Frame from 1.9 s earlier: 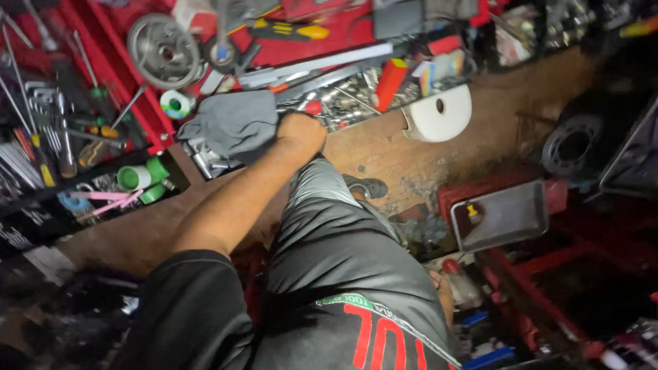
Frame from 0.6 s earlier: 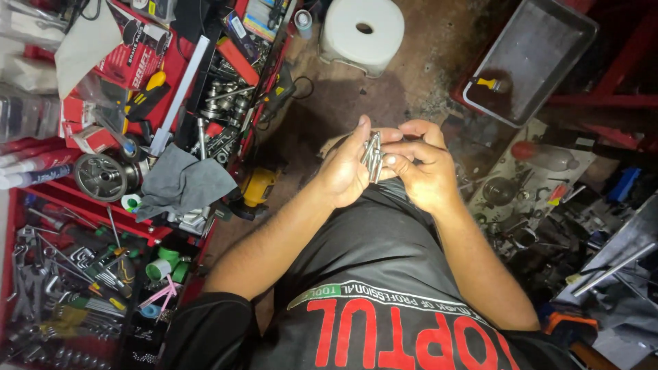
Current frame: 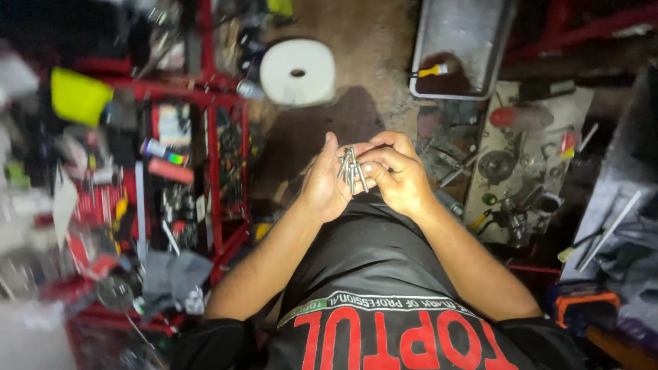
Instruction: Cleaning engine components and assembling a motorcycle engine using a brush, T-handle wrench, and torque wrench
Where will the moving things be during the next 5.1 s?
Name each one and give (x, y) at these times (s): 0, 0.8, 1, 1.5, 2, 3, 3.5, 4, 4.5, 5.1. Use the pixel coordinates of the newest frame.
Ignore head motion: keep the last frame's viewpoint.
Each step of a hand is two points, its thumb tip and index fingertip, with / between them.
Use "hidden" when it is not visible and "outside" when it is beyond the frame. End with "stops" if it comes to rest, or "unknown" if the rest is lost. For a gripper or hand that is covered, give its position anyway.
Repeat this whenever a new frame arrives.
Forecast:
bunch of silver bolts: (351, 170) (420, 66) (421, 51) (436, 58) hidden hidden hidden hidden (440, 57) hidden
yellow and grey handled brush: (433, 71) (433, 71) (433, 71) (436, 83) (446, 83) (443, 84) (440, 92) (436, 88) (448, 71) (447, 68)
left hand: (331, 134)/(372, 145) (434, 49)/(428, 58) (440, 39)/(437, 43) (435, 69)/(439, 65) (432, 77)/(440, 77) (447, 61)/(452, 52) (421, 79)/(426, 74) (443, 60)/(445, 60) (441, 64)/(441, 64) (444, 64)/(452, 64)
right hand: (364, 165)/(361, 158) (446, 100)/(456, 86) (427, 71)/(434, 60) (441, 75)/(444, 76) (452, 72)/(440, 83) (449, 70)/(455, 69) (444, 79)/(452, 78) (442, 76)/(438, 80) (451, 66)/(454, 66) (451, 64)/(447, 70)

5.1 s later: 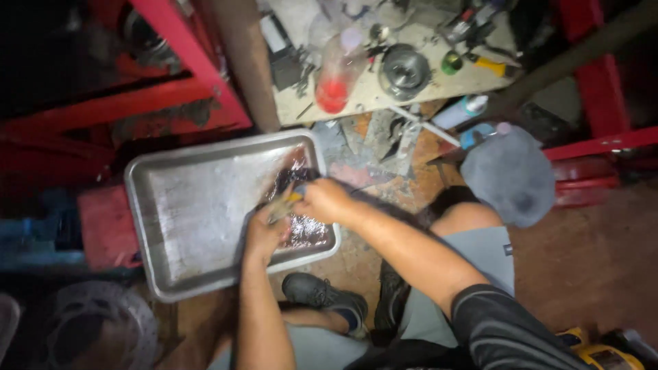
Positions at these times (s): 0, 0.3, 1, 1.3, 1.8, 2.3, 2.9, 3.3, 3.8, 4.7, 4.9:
bunch of silver bolts: hidden hidden hidden hidden (282, 211) (280, 209) (272, 203) hidden hidden (274, 225) (263, 222)
yellow and grey handled brush: (291, 198) (296, 202) (318, 181) (315, 189) (300, 199) (307, 187) (309, 197) (325, 212) (316, 211) (283, 210) (287, 207)
left hand: (292, 214)/(285, 197) (282, 210)/(277, 196) (307, 209)/(295, 212) (311, 212)/(310, 214) (298, 211)/(288, 197) (284, 211)/(275, 193) (278, 199)/(279, 197) (294, 159)/(291, 159) (286, 166)/(290, 169) (259, 205)/(273, 203) (249, 203)/(256, 196)
right hand: (292, 208)/(300, 206) (295, 211)/(293, 203) (314, 191)/(310, 180) (315, 199)/(310, 188) (303, 214)/(295, 201) (309, 193)/(306, 185) (310, 206)/(302, 199) (326, 219)/(320, 211) (317, 218)/(312, 211) (278, 221)/(267, 210) (280, 220)/(272, 209)

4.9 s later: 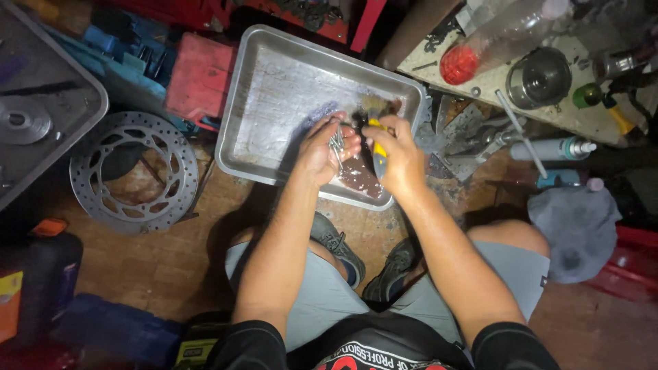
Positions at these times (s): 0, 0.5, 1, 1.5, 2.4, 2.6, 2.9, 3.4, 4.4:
bunch of silver bolts: (337, 144) (334, 132) (343, 125) (352, 133) (347, 121) (348, 125) (350, 128) (334, 120) (341, 138)
yellow and grey handled brush: (376, 139) (368, 157) (366, 143) (377, 125) (369, 120) (376, 121) (370, 122) (400, 143) (382, 146)
left hand: (336, 119)/(344, 116) (317, 108)/(332, 110) (323, 104)/(349, 98) (341, 105)/(362, 107) (331, 99)/(355, 92) (325, 98)/(356, 94) (329, 100)/(361, 102) (348, 128)/(344, 115) (345, 133)/(346, 131)
right hand: (361, 148)/(363, 133) (350, 154)/(352, 152) (350, 142)/(357, 136) (362, 130)/(364, 126) (362, 132)/(355, 131) (363, 138)/(359, 137) (359, 132)/(367, 122) (390, 144)/(398, 133) (369, 150)/(371, 144)

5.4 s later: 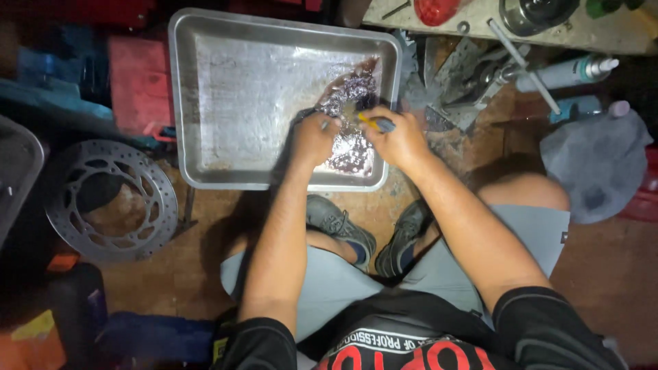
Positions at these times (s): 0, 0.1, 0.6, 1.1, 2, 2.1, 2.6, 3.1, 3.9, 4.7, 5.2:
bunch of silver bolts: (326, 124) (315, 121) (322, 128) (321, 128) (320, 129) (321, 128) (323, 121) (324, 114) (331, 127) (319, 108) (319, 113)
yellow and grey handled brush: (368, 120) (364, 132) (371, 114) (361, 122) (362, 125) (349, 136) (352, 133) (375, 120) (374, 125) (365, 129) (363, 132)
left hand: (338, 119)/(336, 126) (322, 112)/(326, 116) (316, 107)/(322, 107) (342, 139)/(342, 130) (317, 108)/(322, 105) (322, 113)/(323, 107) (321, 112)/(321, 107) (334, 116)/(324, 106) (344, 128)/(338, 128) (323, 111)/(325, 104) (319, 107)/(321, 108)
right hand: (361, 131)/(361, 120) (349, 141)/(352, 130) (364, 123)/(364, 113) (351, 128)/(351, 115) (349, 134)/(349, 124) (341, 146)/(340, 138) (347, 145)/(343, 132) (361, 128)/(364, 121) (364, 135)/(367, 126) (357, 132)/(359, 121) (347, 138)/(350, 125)

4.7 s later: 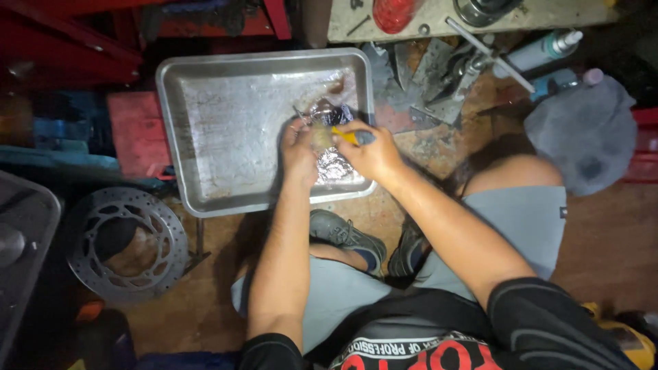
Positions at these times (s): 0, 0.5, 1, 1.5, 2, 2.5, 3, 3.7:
yellow and grey handled brush: (344, 136) (341, 139) (352, 129) (349, 134) (340, 146) (335, 145) (358, 130) (327, 136)
left hand: (306, 126)/(307, 120) (302, 123)/(304, 124) (319, 133)/(302, 116) (327, 147)/(324, 147) (322, 154)/(321, 138) (303, 124)/(302, 123) (314, 131)/(306, 119) (304, 125)/(308, 120)
right hand: (338, 140)/(337, 129) (327, 147)/(328, 135) (347, 136)/(346, 126) (341, 147)/(338, 133) (326, 158)/(327, 144) (328, 155)/(324, 141) (353, 139)/(352, 129) (321, 148)/(322, 138)

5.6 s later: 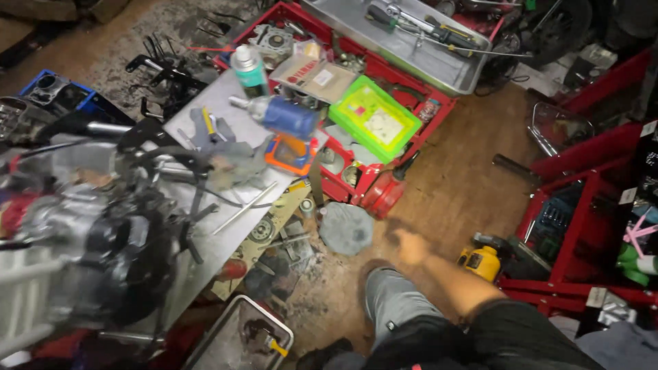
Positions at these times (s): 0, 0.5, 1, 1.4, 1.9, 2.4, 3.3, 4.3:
bunch of silver bolts: hidden hidden (365, 305) (406, 270) (424, 227) hidden hidden hidden
green air blow gun: hidden (535, 11) (535, 11) (535, 12) outside (657, 42) outside outside
right hand: (397, 247)/(395, 236) (479, 179)/(481, 168) (557, 74)/(567, 66) (528, 21)/(540, 20) outside (652, 52)/(657, 36) outside outside

